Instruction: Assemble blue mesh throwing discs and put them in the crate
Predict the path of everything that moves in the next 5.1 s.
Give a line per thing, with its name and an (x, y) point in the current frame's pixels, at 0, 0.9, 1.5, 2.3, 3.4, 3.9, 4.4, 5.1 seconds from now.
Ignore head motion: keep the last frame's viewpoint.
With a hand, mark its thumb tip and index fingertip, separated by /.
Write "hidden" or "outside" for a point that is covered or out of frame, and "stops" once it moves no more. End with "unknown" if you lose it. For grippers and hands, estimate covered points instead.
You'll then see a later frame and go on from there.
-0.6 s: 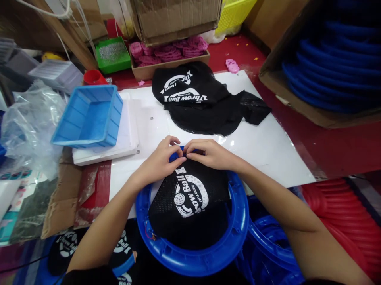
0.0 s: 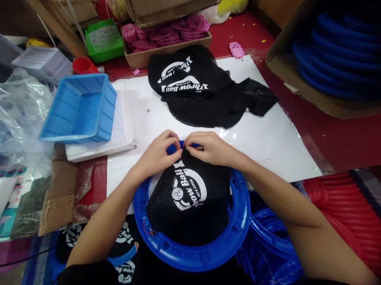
blue ring disc with black printed mesh: (191, 203) (188, 184) (188, 183) (185, 178) (184, 172) (185, 172) (185, 173) (184, 176)
left hand: (181, 151)/(179, 153) (187, 162)/(179, 162) (179, 197)/(185, 194) (184, 213)/(194, 215) (179, 217)/(184, 222) (180, 218)/(184, 223) (179, 216)/(184, 221) (205, 213)/(207, 197)
right hand: (188, 148)/(186, 152) (187, 134)/(185, 138) (200, 152)/(190, 148) (204, 207)/(195, 207) (196, 219)/(190, 225) (196, 220)/(189, 226) (196, 218)/(187, 224) (222, 202)/(211, 195)

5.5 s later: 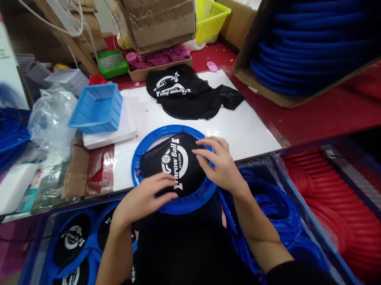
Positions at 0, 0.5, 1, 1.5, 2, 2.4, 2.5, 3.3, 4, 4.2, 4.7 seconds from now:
blue ring disc with black printed mesh: (176, 169) (182, 181) (184, 195) (181, 194) (182, 192) stops
left hand: (175, 191)/(178, 185) (165, 172)/(159, 162) (165, 170)/(163, 168) (156, 162)/(160, 163) (155, 156)/(158, 159) (154, 155)/(157, 159) (154, 156)/(157, 159) (157, 156)/(159, 156) (156, 156)/(157, 157) (155, 157)/(157, 158) (179, 164)/(181, 155)
right hand: (198, 157)/(190, 153) (175, 160)/(171, 154) (181, 169)/(171, 159) (198, 158)/(195, 158) (198, 152)/(199, 156) (196, 148)/(199, 153) stops

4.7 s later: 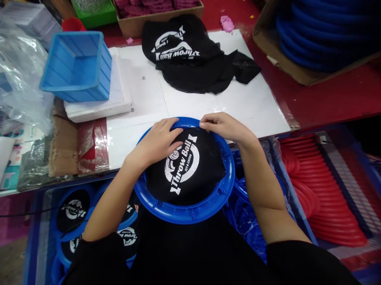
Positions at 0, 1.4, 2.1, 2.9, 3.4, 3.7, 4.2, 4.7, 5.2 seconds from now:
left hand: (181, 142)/(184, 132) (164, 129)/(164, 131) (167, 131)/(164, 134) (164, 126)/(165, 130) (163, 125)/(166, 125) (162, 127)/(164, 128) (170, 125)/(169, 128) (167, 121)/(165, 125) (168, 120)/(166, 124)
right hand: (199, 125)/(203, 131) (199, 125)/(201, 130) (196, 126)/(194, 130) (187, 131)/(180, 129) (189, 122)/(188, 128) (190, 121)/(188, 127) (192, 121)/(185, 126) (189, 119)/(183, 125) (178, 120)/(179, 125)

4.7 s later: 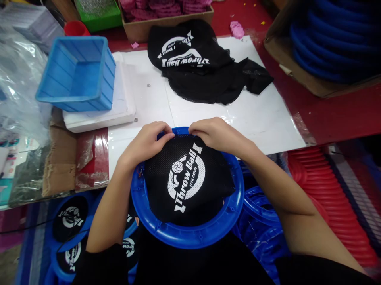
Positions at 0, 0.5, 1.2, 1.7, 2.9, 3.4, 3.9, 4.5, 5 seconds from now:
blue ring disc with black printed mesh: (188, 186) (188, 186) (189, 185) (188, 185) (190, 179) stops
left hand: (173, 135)/(171, 138) (174, 133)/(172, 137) (172, 135)/(171, 138) (174, 139)/(178, 137) (164, 145)/(164, 144) (162, 139)/(162, 142) stops
right hand: (197, 132)/(190, 138) (185, 133)/(186, 138) (185, 131)/(185, 136) (194, 133)/(194, 135) (212, 149)/(206, 145) (186, 128)/(187, 132) (185, 127)/(187, 130) stops

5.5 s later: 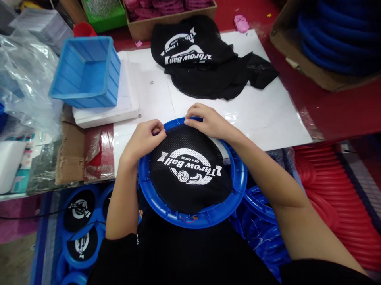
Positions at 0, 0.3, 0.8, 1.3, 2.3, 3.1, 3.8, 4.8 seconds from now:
left hand: (163, 133)/(162, 136) (168, 128)/(166, 132) (178, 125)/(176, 128) (176, 128)/(174, 129) (167, 129)/(166, 131) (165, 132)/(161, 136) (164, 130)/(162, 133) (163, 134)/(159, 136)
right hand: (185, 122)/(186, 124) (183, 122)/(184, 124) (183, 121)/(184, 123) (185, 120)/(186, 123) (173, 127)/(175, 129) (172, 125)/(173, 128) stops

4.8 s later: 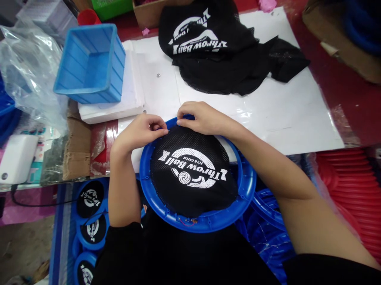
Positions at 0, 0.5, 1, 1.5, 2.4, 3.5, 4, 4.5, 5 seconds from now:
blue ring disc with black printed mesh: (198, 173) (198, 173) (196, 177) (196, 187) (194, 192) (197, 190) (197, 186) (197, 173) (199, 181)
left hand: (168, 132)/(164, 135) (173, 132)/(172, 133) (168, 138)/(169, 140) (152, 172)/(153, 172) (159, 157)/(162, 156) (171, 173)/(177, 164) (175, 171)/(174, 172) (170, 148)/(169, 148) (169, 146)/(167, 148)
right hand: (177, 123)/(179, 124) (185, 121)/(180, 123) (187, 126)/(179, 133) (211, 164)/(214, 157) (218, 168)/(220, 167) (219, 168)/(221, 170) (222, 166)/(228, 167) (229, 147)/(231, 150) (230, 136)/(224, 139)

